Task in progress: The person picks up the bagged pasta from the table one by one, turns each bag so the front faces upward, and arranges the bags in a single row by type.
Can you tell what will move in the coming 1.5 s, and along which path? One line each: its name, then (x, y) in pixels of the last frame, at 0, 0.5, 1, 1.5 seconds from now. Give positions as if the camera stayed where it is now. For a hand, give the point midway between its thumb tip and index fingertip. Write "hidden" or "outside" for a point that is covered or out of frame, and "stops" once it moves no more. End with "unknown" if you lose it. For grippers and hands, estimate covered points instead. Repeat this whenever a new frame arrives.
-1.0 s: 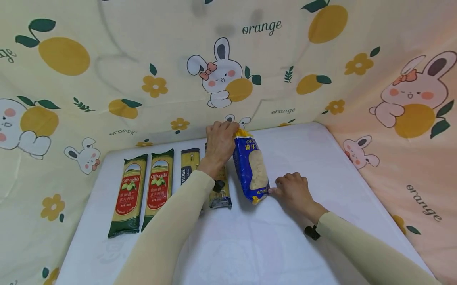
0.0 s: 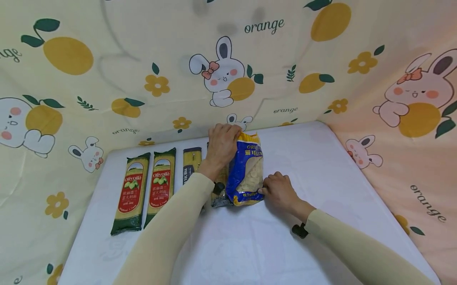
blue and yellow orecchiette pasta bag: (246, 169) (247, 168) (264, 167) (263, 170)
left hand: (245, 131) (236, 129) (240, 137) (245, 148)
right hand: (266, 192) (270, 187) (296, 184) (289, 183)

